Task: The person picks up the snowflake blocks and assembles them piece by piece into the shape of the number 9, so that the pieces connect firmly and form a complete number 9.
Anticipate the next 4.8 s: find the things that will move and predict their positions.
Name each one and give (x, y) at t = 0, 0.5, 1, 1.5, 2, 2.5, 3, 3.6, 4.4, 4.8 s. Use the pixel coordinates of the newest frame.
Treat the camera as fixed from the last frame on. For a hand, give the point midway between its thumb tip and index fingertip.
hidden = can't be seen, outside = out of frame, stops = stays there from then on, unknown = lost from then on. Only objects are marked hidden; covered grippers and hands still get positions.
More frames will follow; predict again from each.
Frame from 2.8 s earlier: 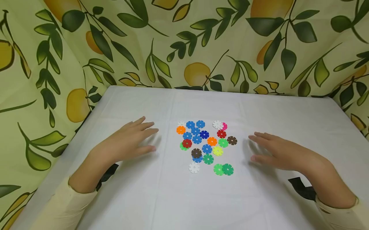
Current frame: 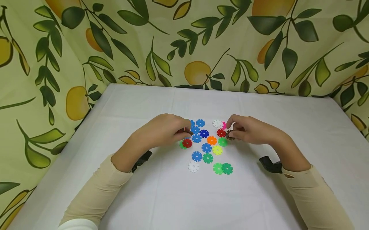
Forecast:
brown snowflake block: (188, 132) (190, 129) (196, 133) (199, 134) (203, 134) (204, 135) (200, 135) hidden hidden hidden
brown snowflake block: (229, 135) (222, 124) (213, 132) (212, 134) (212, 134) (211, 135) (208, 134) (199, 129) (195, 126) (197, 129)
red snowflake block: (221, 132) (221, 132) hidden hidden hidden hidden hidden (221, 133) (232, 135) (232, 139)
left hand: (189, 139) (197, 134) (201, 138) (203, 138) (205, 140) (206, 140) (208, 135) (199, 133) (197, 129) (198, 130)
right hand: (231, 133) (226, 124) (216, 131) (216, 132) (215, 133) (214, 134) (211, 131) (219, 134) (234, 138) (234, 144)

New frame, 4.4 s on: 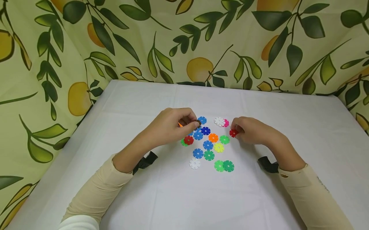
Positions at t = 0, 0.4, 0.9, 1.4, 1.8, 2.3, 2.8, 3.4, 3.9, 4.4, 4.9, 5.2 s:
brown snowflake block: hidden hidden (195, 137) (199, 143) (200, 143) (200, 146) (196, 143) (185, 138) (176, 134) (176, 133) hidden hidden
brown snowflake block: (197, 124) (199, 127) (201, 130) (204, 134) (205, 135) (205, 138) (201, 136) (190, 134) (180, 133) (180, 131) (179, 126) (181, 126)
red snowflake block: (234, 133) (234, 137) (221, 128) (216, 130) (216, 131) (212, 134) (210, 132) (202, 131) (190, 135) (189, 134) (190, 128) (192, 128)
red snowflake block: (189, 140) (189, 140) (189, 140) (189, 140) (189, 140) (189, 140) (189, 140) hidden hidden (193, 143) (204, 124) (203, 127)
left hand: (199, 127) (200, 128) (203, 130) (204, 137) (204, 137) (205, 139) (205, 133) (202, 138) (190, 140) (188, 138) (191, 132) (195, 134)
right hand: (236, 136) (236, 142) (222, 134) (219, 137) (219, 137) (217, 137) (213, 136) (206, 132) (194, 142) (193, 144) (206, 127) (206, 127)

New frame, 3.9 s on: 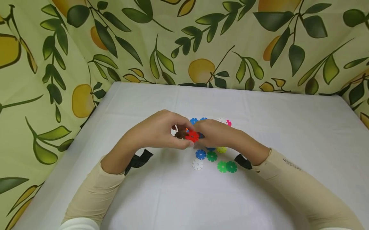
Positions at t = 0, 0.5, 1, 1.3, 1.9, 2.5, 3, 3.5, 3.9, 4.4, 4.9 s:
brown snowflake block: (178, 135) (179, 134) hidden hidden hidden hidden hidden (183, 141) (187, 140) (192, 139) (189, 140)
brown snowflake block: (183, 134) (183, 132) (182, 127) (184, 127) (183, 127) (184, 126) (185, 126) (187, 126) hidden hidden hidden
red snowflake block: (192, 136) (192, 135) (192, 129) (194, 129) (194, 128) (196, 128) (197, 124) (200, 127) (196, 120) hidden hidden
red snowflake block: hidden (196, 144) (207, 125) (205, 128) (205, 128) (204, 127) (205, 124) (206, 125) (203, 118) (197, 121) (198, 123)
left hand: (193, 141) (191, 139) (194, 133) (197, 134) (198, 133) (200, 132) (203, 129) (204, 131) (202, 121) (201, 126) (203, 127)
right hand: (196, 143) (195, 144) (208, 128) (208, 128) (209, 130) (208, 127) (210, 124) (210, 122) (228, 104) (229, 117) (226, 146)

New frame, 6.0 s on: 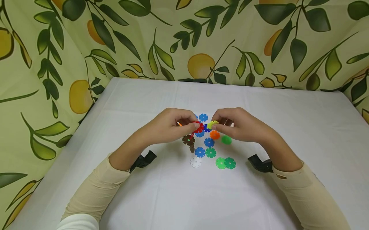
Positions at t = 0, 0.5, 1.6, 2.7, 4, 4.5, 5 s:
brown snowflake block: (192, 148) (190, 154) (189, 156) (193, 153) (191, 157) (191, 158) (188, 153)
brown snowflake block: (189, 139) (186, 143) (185, 144) (187, 148) hidden hidden hidden
red snowflake block: (198, 127) (197, 128) (196, 129) (187, 135) (190, 140) (189, 141) (188, 137)
yellow snowflake block: (213, 125) (208, 124) (205, 126) (196, 132) (199, 139) (199, 140) (199, 136)
pink snowflake block: (227, 120) (227, 120) (227, 120) (227, 120) (222, 125) (222, 131) (219, 125)
left hand: (199, 129) (199, 128) (198, 130) (198, 138) (201, 144) (202, 145) (202, 141)
right hand: (215, 130) (210, 130) (208, 131) (224, 111) (226, 128) (224, 134) (222, 127)

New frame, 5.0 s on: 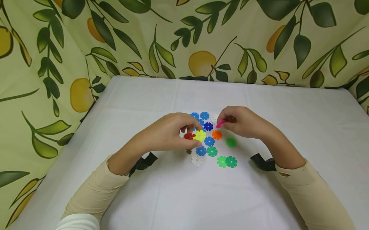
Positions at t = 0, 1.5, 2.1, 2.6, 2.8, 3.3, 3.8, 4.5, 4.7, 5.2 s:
brown snowflake block: (189, 151) (176, 147) (173, 150) (172, 149) (173, 146) (181, 145) (189, 145) (185, 145) (190, 149) (195, 153)
brown snowflake block: hidden hidden hidden hidden hidden hidden (183, 138) (179, 137) (183, 141) (187, 147)
red snowflake block: hidden hidden hidden hidden hidden hidden (181, 132) (179, 132) (182, 135) (185, 139)
red snowflake block: (189, 136) (189, 119) (187, 124) (186, 123) (184, 120) (184, 119) (181, 119) (184, 126) (185, 128) (186, 130)
yellow snowflake block: (199, 135) (202, 121) (201, 128) (201, 129) (200, 124) (194, 120) (192, 117) (190, 120) (191, 118) (189, 121)
pink snowflake block: (220, 123) (210, 123) (209, 129) (209, 130) (208, 126) (206, 121) (197, 115) stops
dark blue snowflake block: (208, 127) hidden hidden hidden hidden hidden (208, 127) (228, 131) (231, 132) (231, 133)
left hand: (202, 140) (204, 124) (200, 132) (199, 132) (198, 129) (199, 124) (198, 117) (197, 114) stops
right hand: (223, 126) (213, 130) (212, 136) (213, 137) (211, 134) (207, 128) (209, 129) (228, 134) (231, 136) (232, 135)

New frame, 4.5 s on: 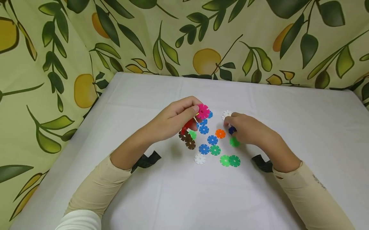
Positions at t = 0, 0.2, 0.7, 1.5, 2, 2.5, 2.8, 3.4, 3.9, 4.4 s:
brown snowflake block: (190, 144) (195, 147) (200, 151) (203, 153) (204, 157) (202, 161) (200, 165) (197, 168) (193, 174) (188, 165)
brown snowflake block: (184, 135) (188, 139) (193, 145) (194, 147) (195, 152) (193, 155) (191, 158) (188, 161) (184, 164) (181, 156)
red snowflake block: (184, 130) (187, 133) (190, 137) (192, 138) (193, 144) (192, 147) (190, 150) (188, 152) (185, 155) (182, 149)
red snowflake block: (189, 124) (191, 126) (191, 128) (191, 130) (191, 135) (190, 138) (189, 140) (187, 143) (186, 145) (184, 140)
yellow snowflake block: (195, 118) (197, 116) (194, 119) (197, 121) (196, 126) (197, 130) (196, 132) (195, 135) (194, 137) (192, 134)
pink snowflake block: (202, 112) (203, 112) (203, 112) (204, 115) (204, 118) (205, 122) (205, 124) (204, 127) (205, 131) (203, 128)
dark blue snowflake block: (232, 130) (235, 131) (235, 132) (223, 124) (218, 120) (217, 121) (214, 124) (211, 127) (210, 132) (209, 129)
left hand: (203, 112) (204, 112) (203, 112) (203, 114) (203, 118) (204, 121) (204, 124) (204, 128) (205, 131) (204, 127)
right hand: (231, 133) (235, 135) (235, 134) (226, 130) (220, 126) (218, 127) (218, 128) (220, 132) (218, 134) (214, 133)

